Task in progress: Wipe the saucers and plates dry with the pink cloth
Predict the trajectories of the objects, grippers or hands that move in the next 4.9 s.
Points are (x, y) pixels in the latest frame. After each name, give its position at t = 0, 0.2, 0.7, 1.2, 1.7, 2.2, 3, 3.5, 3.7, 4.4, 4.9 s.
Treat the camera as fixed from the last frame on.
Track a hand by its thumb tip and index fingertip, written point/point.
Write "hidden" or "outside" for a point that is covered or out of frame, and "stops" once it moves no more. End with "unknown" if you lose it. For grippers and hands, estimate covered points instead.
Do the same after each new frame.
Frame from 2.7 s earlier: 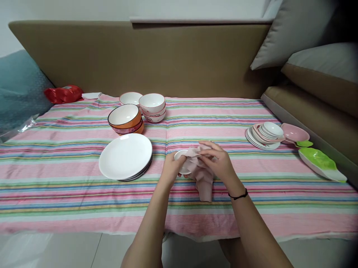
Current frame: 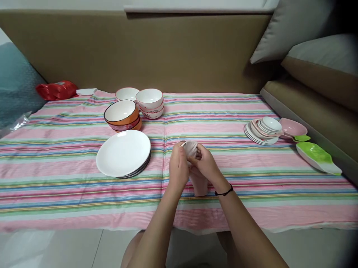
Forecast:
small white saucer: (190, 151) (190, 152) (183, 148) (183, 148) (189, 144) (193, 147) (188, 146) (191, 146) (192, 147) (194, 142) (193, 147)
pink cloth: (197, 173) (198, 170) (199, 166) (198, 164) (198, 167) (200, 172) (196, 168) (197, 169) (197, 168) (195, 167) (196, 164)
left hand: (180, 146)/(188, 144) (181, 146)/(190, 143) (170, 142)/(182, 141) (173, 144)/(183, 139) (183, 147)/(187, 135) (193, 157)/(194, 138) (185, 155)/(186, 139) (188, 157)/(190, 140) (188, 157)/(193, 141) (190, 148)/(188, 140) (188, 145)/(193, 144)
right hand: (186, 154)/(188, 150) (191, 150)/(192, 152) (197, 147)/(196, 146) (197, 146)/(201, 154) (194, 147)/(193, 145) (194, 148)/(195, 146) (188, 151)/(194, 146) (192, 152)/(193, 147) (194, 150)/(195, 148) (196, 146)/(198, 150) (199, 145)/(205, 156)

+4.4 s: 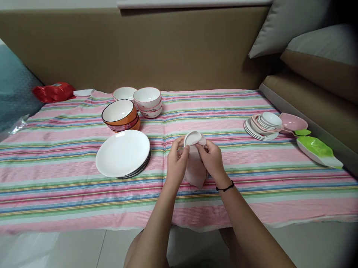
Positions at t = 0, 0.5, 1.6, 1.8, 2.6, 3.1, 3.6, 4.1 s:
small white saucer: (193, 140) (192, 145) (195, 146) (195, 151) (193, 148) (191, 148) (199, 148) (191, 144)
left hand: (189, 146)/(187, 138) (187, 143)/(192, 142) (192, 146)/(195, 142) (193, 147)/(198, 150) (192, 150)/(193, 143) (193, 153)/(193, 144) (195, 150)/(200, 141) (186, 146)/(185, 140)
right hand: (195, 144)/(197, 148) (199, 143)/(205, 154) (197, 143)/(208, 156) (190, 149)/(204, 158) (198, 144)/(205, 154) (196, 147)/(195, 148) (195, 145)/(199, 149) (196, 146)/(202, 151)

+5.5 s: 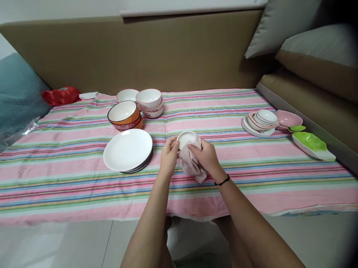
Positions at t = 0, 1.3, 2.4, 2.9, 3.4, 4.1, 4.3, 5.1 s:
small white saucer: (187, 141) (189, 150) (189, 141) (186, 149) (184, 148) (182, 148) (186, 143) (187, 146)
left hand: (181, 139)/(181, 138) (187, 144)/(185, 156) (186, 145)/(184, 136) (187, 148)/(190, 151) (187, 155)/(186, 141) (185, 146)/(183, 142) (186, 147)/(183, 138) (186, 146)/(185, 140)
right hand: (189, 144)/(193, 149) (188, 148)/(198, 155) (191, 143)/(196, 149) (193, 147)/(199, 152) (191, 145)/(200, 152) (187, 143)/(195, 154) (191, 140)/(197, 150) (191, 141)/(196, 148)

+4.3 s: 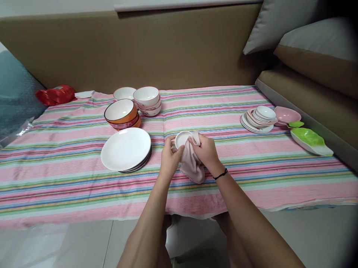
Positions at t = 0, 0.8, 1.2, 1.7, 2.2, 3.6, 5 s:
small white saucer: (185, 141) (186, 144) (185, 143) (185, 141) (190, 141) (190, 140) (197, 137)
pink cloth: (192, 160) (191, 158) (191, 160) (192, 160) (193, 160) (193, 161) (200, 166)
left hand: (185, 145)/(182, 136) (185, 144)/(184, 138) (182, 141)/(180, 135) (183, 142)/(179, 137) (188, 143)/(186, 137) (187, 139)/(189, 136) (196, 147)/(196, 148)
right hand: (190, 138)/(196, 148) (190, 139)/(195, 146) (191, 138)/(197, 136) (192, 138)/(198, 138) (195, 139)/(199, 140) (197, 137)/(199, 145) (205, 131)/(208, 138)

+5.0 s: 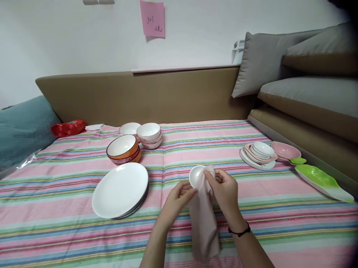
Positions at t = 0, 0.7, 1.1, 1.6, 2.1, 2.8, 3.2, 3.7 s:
small white saucer: (199, 177) (189, 185) (191, 182) (191, 184) (190, 184) (192, 185) (191, 185) (188, 182)
left hand: (197, 190)/(198, 189) (188, 182)/(188, 182) (188, 182)/(189, 178) (187, 181)/(188, 179) (188, 182)/(187, 178) (189, 184)/(187, 180) (192, 187)/(188, 176) (191, 186)/(186, 176)
right hand: (206, 171)/(210, 178) (196, 180)/(203, 191) (198, 178)/(208, 192) (197, 179)/(206, 193) (197, 180)/(204, 192) (198, 178)/(209, 192) (197, 179)/(205, 191) (194, 180)/(195, 175)

